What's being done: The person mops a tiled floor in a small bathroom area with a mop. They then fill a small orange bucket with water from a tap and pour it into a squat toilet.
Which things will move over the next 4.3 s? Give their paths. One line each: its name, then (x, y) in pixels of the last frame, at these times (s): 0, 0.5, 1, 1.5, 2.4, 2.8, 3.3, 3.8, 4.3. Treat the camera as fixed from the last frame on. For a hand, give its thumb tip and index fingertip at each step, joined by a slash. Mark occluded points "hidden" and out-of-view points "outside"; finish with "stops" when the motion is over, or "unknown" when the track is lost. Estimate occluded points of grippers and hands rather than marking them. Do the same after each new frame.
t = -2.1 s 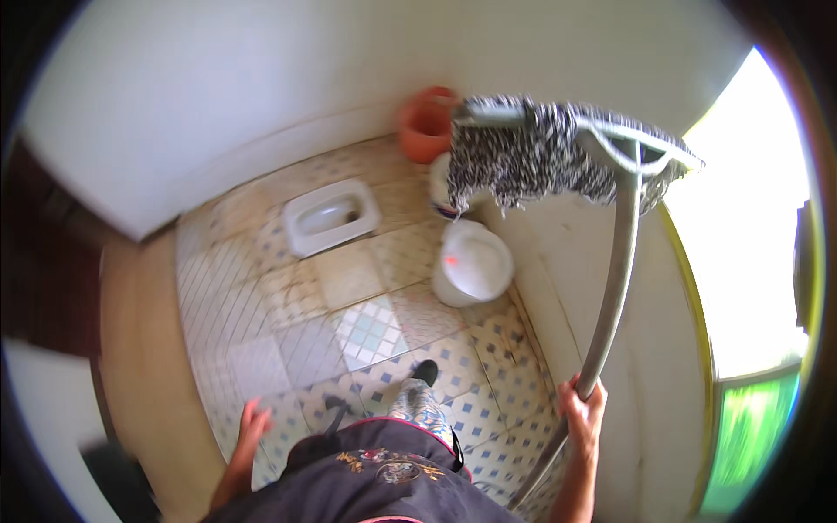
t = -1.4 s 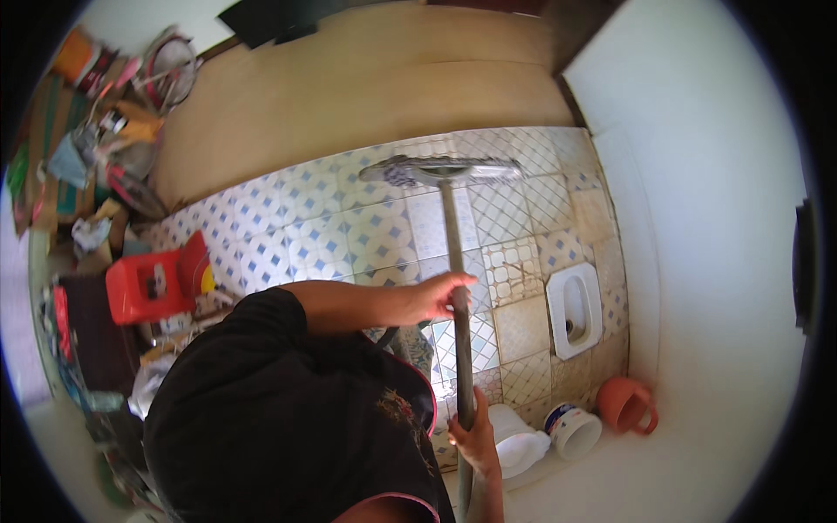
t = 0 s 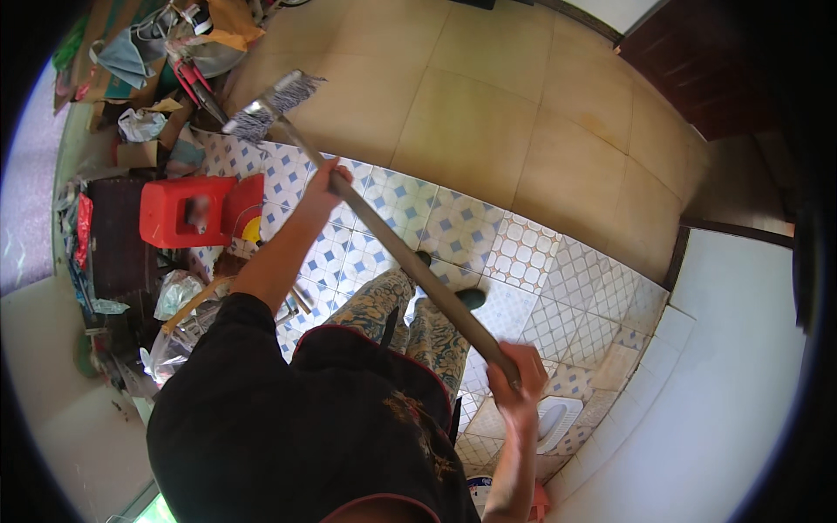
gray string mop with wooden handle: (360, 209) (403, 156) (598, 219) (609, 159) (427, 5) outside outside outside outside
left hand: (338, 159)/(334, 165) (390, 174)/(387, 179) (589, 276)/(588, 277) (598, 209)/(592, 208) (419, 48)/(414, 48) (363, 3)/(363, 7) (461, 19)/(459, 22) (450, 20)/(445, 20) outside
right hand: (488, 363)/(505, 343) (478, 237)/(471, 227) (665, 401)/(653, 395) (675, 279)/(671, 257) (490, 6)/(482, 0) outside outside outside outside

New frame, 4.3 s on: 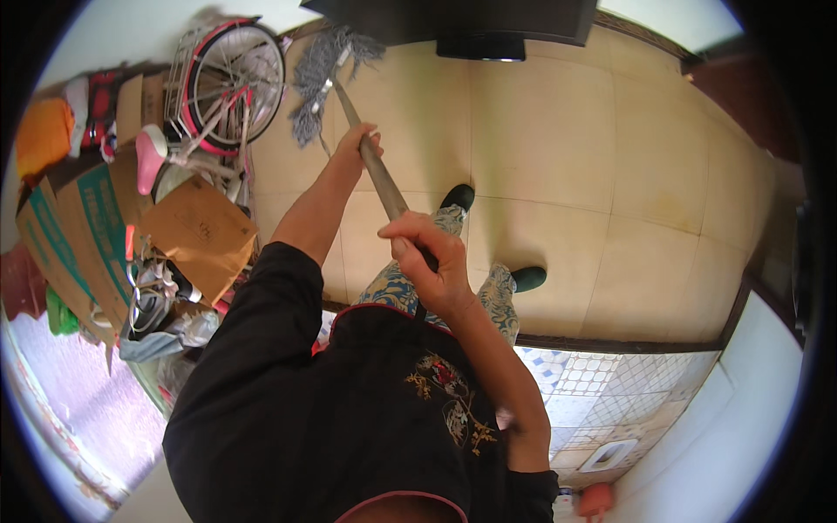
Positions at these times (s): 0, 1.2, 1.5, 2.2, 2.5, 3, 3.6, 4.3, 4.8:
gray string mop with wooden handle: (353, 120) (622, 313) (703, 284) (702, 234) (633, 289) (628, 323) (742, 203) (613, 314) (438, 299)
left hand: (375, 126)/(371, 131) (595, 295)/(587, 296) (669, 269)/(666, 271) (660, 240)/(655, 242) (564, 329)/(556, 321) (571, 337)/(570, 326) (701, 207)/(689, 204) (559, 306)/(548, 289) (341, 294)/(341, 282)
right hand: (404, 253)/(392, 238) (655, 493)/(653, 473) (662, 451)/(655, 442) (660, 399)/(655, 391) (492, 501)/(486, 494) (466, 471)/(476, 466) (728, 372)/(734, 355) (442, 483)/(462, 476) (63, 375)/(69, 372)

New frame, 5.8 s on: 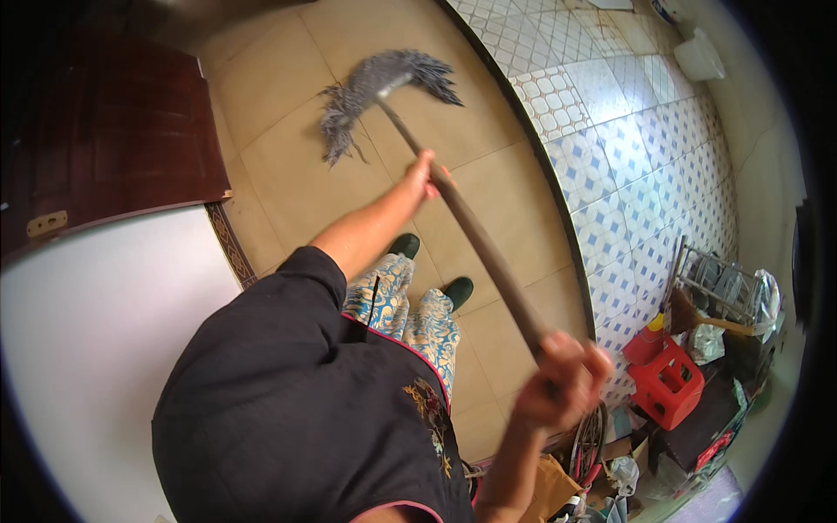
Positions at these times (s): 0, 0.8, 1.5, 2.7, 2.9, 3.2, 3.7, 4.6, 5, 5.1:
gray string mop with wooden handle: (416, 149) (460, 140) outside (434, 56) (398, 25) (307, 0) (327, 43) (388, 51) (356, 87) (333, 70)
left hand: (433, 155)/(445, 172) (513, 203)/(511, 214) (442, 8)/(441, 15) (514, 99)/(511, 113) (450, 51)/(452, 67) (334, 21)/(335, 32) (364, 64)/(360, 79) (427, 58)/(435, 74) (406, 106)/(409, 115) (377, 87)/(380, 93)
right hand: (580, 372)/(583, 344) (600, 368)/(586, 332) outside (686, 133)/(672, 129) (586, 22)/(577, 32) outside (451, 46)/(440, 47) (697, 264)/(690, 213) (555, 164)/(550, 124) (479, 86)/(476, 62)

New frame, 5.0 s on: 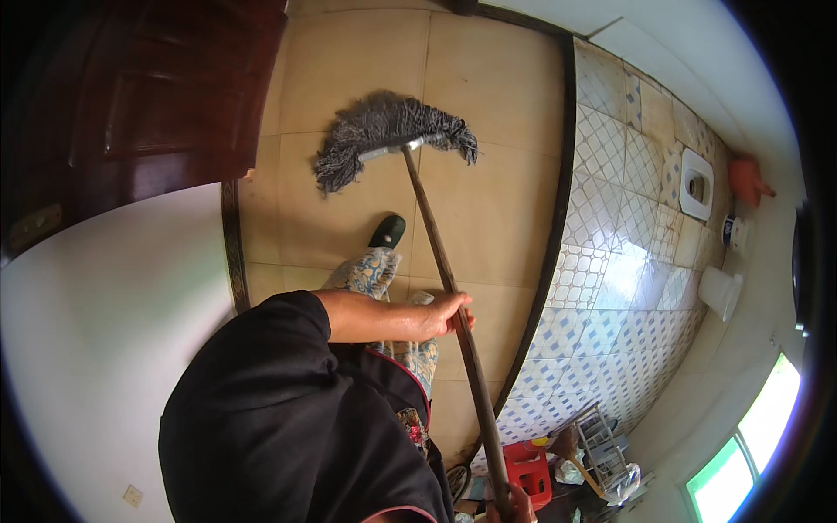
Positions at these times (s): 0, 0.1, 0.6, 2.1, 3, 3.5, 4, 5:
gray string mop with wooden handle: (443, 264) (435, 231) (357, 103) (559, 226) (469, 437) (528, 446) (528, 519) (555, 369)
left hand: (469, 294)/(466, 302) (458, 252)/(457, 261) (391, 128)/(383, 133) (540, 237)/(530, 240) (461, 434)/(445, 436) (514, 413)/(503, 414) (579, 491)/(562, 490) (540, 285)/(538, 287)
right hand: (498, 506)/(515, 486) (504, 475)/(520, 452) (410, 250)/(414, 210) (527, 444)/(546, 428) outside outside outside (534, 511)/(550, 501)

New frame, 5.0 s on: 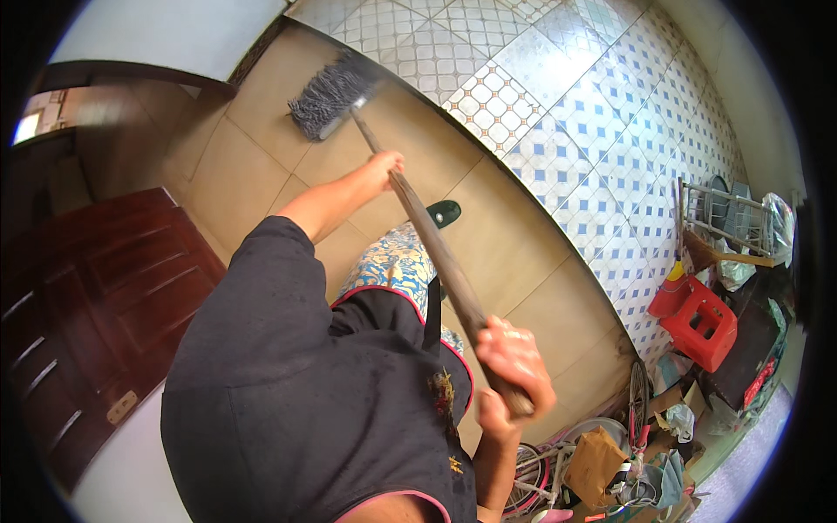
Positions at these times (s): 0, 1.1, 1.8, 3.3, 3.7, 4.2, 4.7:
gray string mop with wooden handle: (405, 196) (597, 404) (659, 333) (586, 436) (563, 404) (493, 279) (405, 200)
left hand: (402, 155)/(400, 159) (598, 382)/(586, 381) (644, 364)/(641, 363) (577, 457)/(573, 456) (552, 408)/(550, 408) (510, 282)/(505, 284) (410, 164)/(408, 170)
right hand: (488, 396)/(511, 362) outside outside outside outside outside/(608, 521) (549, 398)/(566, 366)

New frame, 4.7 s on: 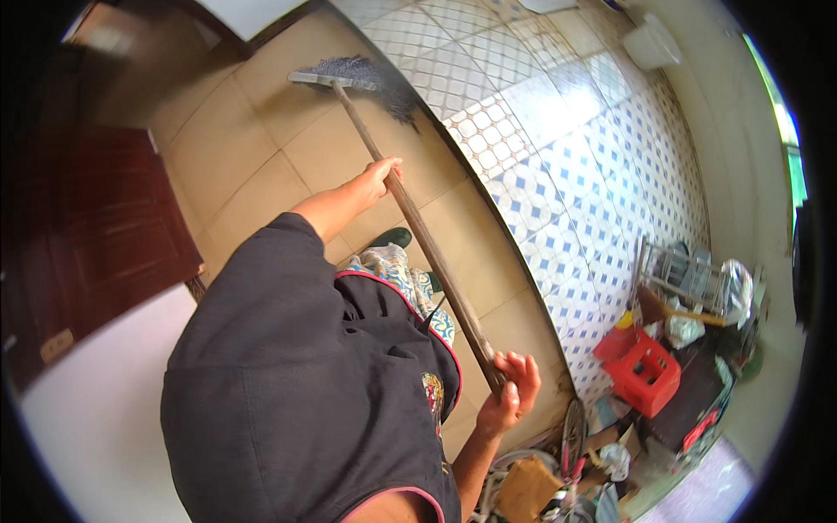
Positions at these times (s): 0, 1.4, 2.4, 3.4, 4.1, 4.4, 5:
gray string mop with wooden handle: (396, 190) (289, 57) (553, 76) (664, 71) (662, 250) (661, 294) (688, 101)
left hand: (399, 163)/(397, 168) (319, 98)/(320, 103) (614, 151)/(607, 161) (629, 76)/(622, 86) (665, 285)/(661, 281) (647, 344)/(644, 344) (652, 116)/(649, 119)
right hand: (516, 390)/(533, 362) outside unknown

